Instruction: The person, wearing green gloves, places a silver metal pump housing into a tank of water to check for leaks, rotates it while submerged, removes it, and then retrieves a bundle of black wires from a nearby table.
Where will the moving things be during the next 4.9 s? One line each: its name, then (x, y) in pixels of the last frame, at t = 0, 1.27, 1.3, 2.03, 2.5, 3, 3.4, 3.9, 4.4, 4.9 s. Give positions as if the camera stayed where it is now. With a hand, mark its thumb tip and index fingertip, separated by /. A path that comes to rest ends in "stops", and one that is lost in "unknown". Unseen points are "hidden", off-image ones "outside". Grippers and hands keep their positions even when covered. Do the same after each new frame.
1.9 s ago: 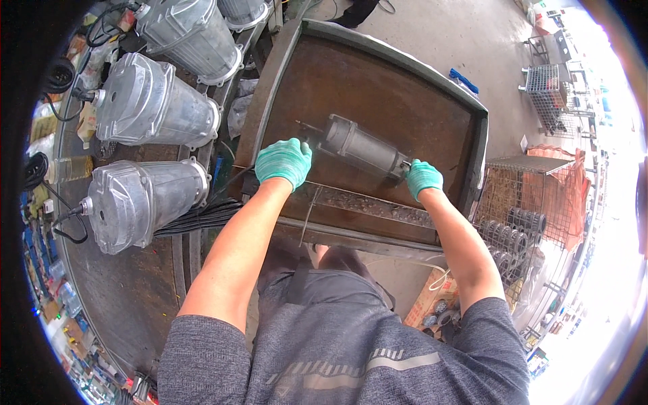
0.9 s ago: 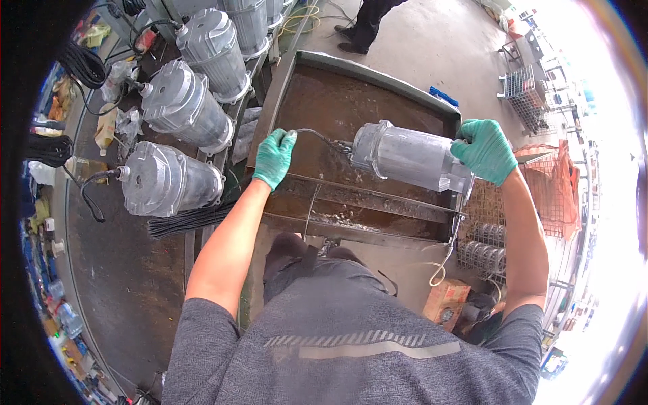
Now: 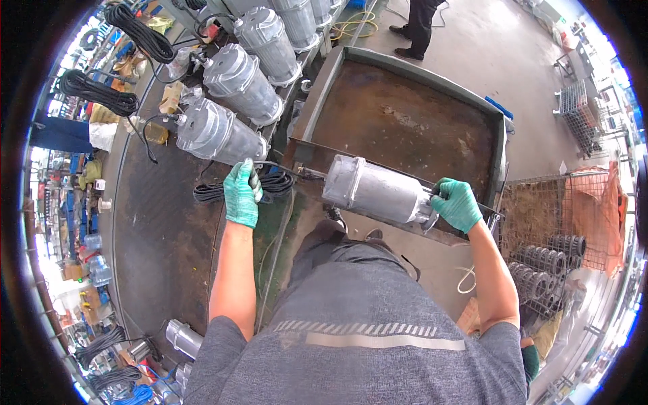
bundle of black cable: (241, 187) (188, 195) stops
left hand: (247, 160)/(248, 174) (206, 205)/(212, 191) (210, 201)/(215, 187) (314, 180)/(315, 164) (320, 168)/(318, 172) (311, 182)/(317, 164) (315, 166)/(316, 171) (317, 166)/(317, 173) (310, 170)/(314, 169) (313, 162)/(310, 180)

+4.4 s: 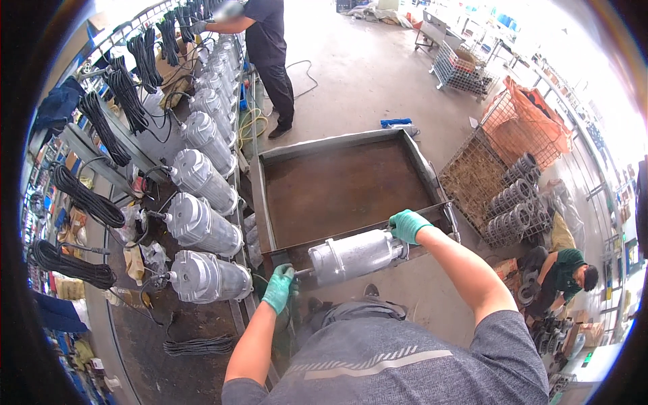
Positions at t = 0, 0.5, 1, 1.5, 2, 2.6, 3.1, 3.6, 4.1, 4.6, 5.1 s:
silver metal pump housing: (352, 256) (364, 250) (367, 251) (361, 253) (357, 253) stops
left hand: (292, 270)/(293, 268) (290, 263)/(295, 278) (268, 260)/(275, 272) (329, 272)/(311, 247) stops
right hand: (392, 230)/(392, 228) (395, 225)/(395, 222) (395, 228)/(397, 224) (387, 223)/(402, 226) (392, 232)/(393, 224) (402, 226)/(404, 225) (398, 238)/(407, 228) (403, 232)/(398, 231) (402, 226)/(405, 216) (403, 231)/(404, 218) (400, 229)/(395, 223)

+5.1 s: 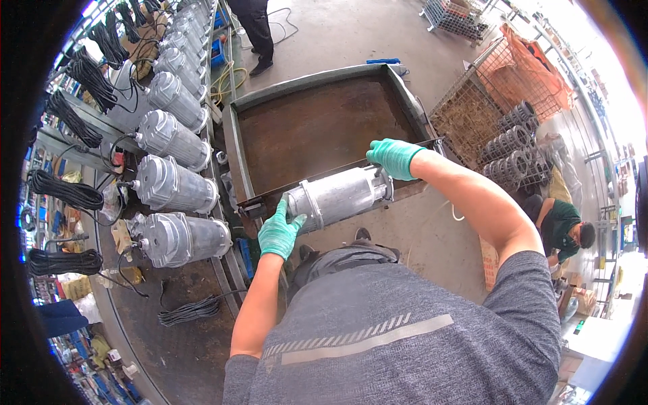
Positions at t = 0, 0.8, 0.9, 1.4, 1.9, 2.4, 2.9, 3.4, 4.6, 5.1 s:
silver metal pump housing: (337, 196) (332, 199) (331, 200) (347, 195) (354, 193) (346, 194) (312, 240) (272, 375) (273, 399) (273, 399)
bundle of black cable: (189, 311) (189, 311) (189, 311) (189, 311) (196, 316) (158, 364) outside outside outside outside
small metal valve fitting: (371, 162) (452, 156) hidden hidden hidden hidden hidden hidden hidden hidden
left hand: (304, 219)/(284, 195) (301, 220)/(281, 196) (300, 221)/(278, 197) (209, 303)/(209, 311) (200, 300)/(207, 301) (158, 372)/(146, 341) unknown
right hand: (383, 168)/(378, 162) (455, 156)/(455, 155) (446, 163)/(447, 163) (442, 169)/(445, 173) (388, 160)/(389, 166) (377, 158)/(376, 170) (351, 212)/(348, 220) (298, 364)/(298, 365) (311, 298)/(315, 297) (340, 261)/(345, 262)

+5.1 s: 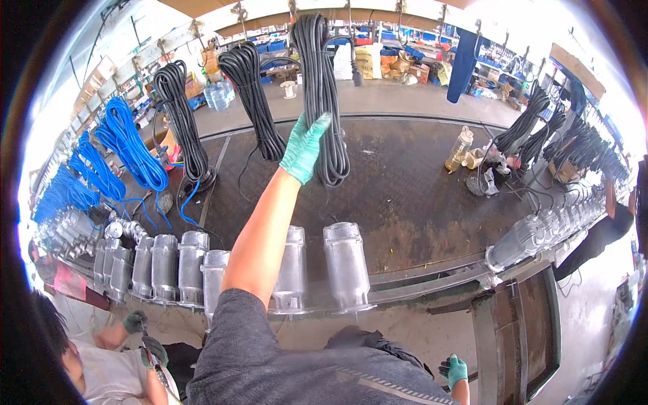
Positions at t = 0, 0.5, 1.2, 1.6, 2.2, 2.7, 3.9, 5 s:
silver metal pump housing: (514, 243) (514, 243) (514, 243) (514, 243) (514, 243) (514, 243) (513, 241) (497, 354)
bundle of black cable: (320, 99) (303, 104) stops
bundle of black cable: (522, 119) (522, 119) (522, 119) (522, 119) (526, 120) (559, 102) hidden (479, 223)
left hand: (327, 118)/(330, 120) (305, 136)/(276, 129) (348, 202)/(335, 183) (463, 165)/(448, 147) (512, 144)/(504, 126) (535, 128)/(528, 110) (533, 206)/(528, 216) (513, 304)/(506, 312)
right hand: (453, 355)/(447, 359) (442, 384)/(439, 388) outside outside outside outside outside (515, 383)/(509, 385)

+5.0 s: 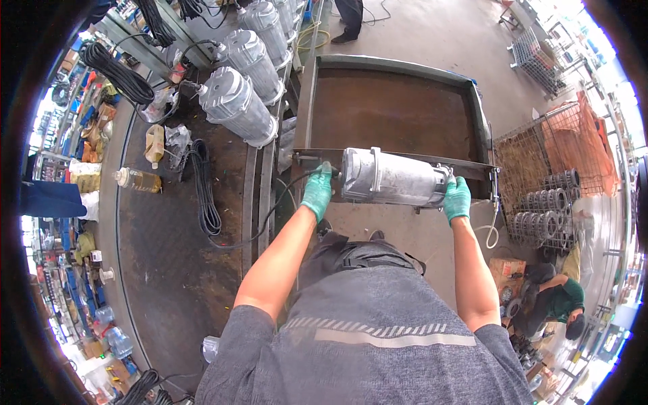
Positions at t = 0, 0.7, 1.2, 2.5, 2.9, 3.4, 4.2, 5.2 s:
small metal valve fitting: hidden hidden (487, 187) (433, 170) stops
left hand: (327, 163)/(336, 171) (350, 181)/(338, 158) (347, 185)/(342, 156) (355, 187)/(347, 160) (357, 186)/(350, 159) unknown
right hand: (450, 178)/(447, 184) (460, 194)/(460, 199) (485, 201)/(495, 196) (447, 180)/(443, 176) (453, 175)/(455, 176) (445, 178)/(452, 174) (448, 168)/(451, 170) (444, 175)/(451, 172)

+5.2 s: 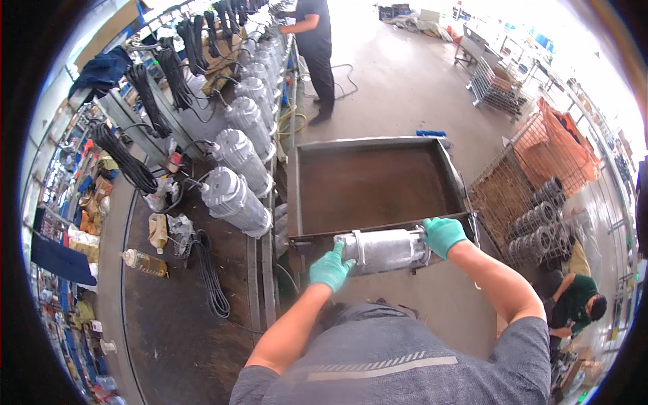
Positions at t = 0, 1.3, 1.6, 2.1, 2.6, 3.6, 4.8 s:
air nozzle with pale hose: (459, 291) (459, 291) (459, 291) (459, 291) (459, 291) (489, 248) (460, 220)
right hand: (425, 235)/(430, 230) (418, 225)/(428, 222) (423, 233)/(419, 216) (425, 221)/(421, 212) (430, 241)/(430, 229) (467, 251)/(481, 248) (424, 233)/(429, 227)

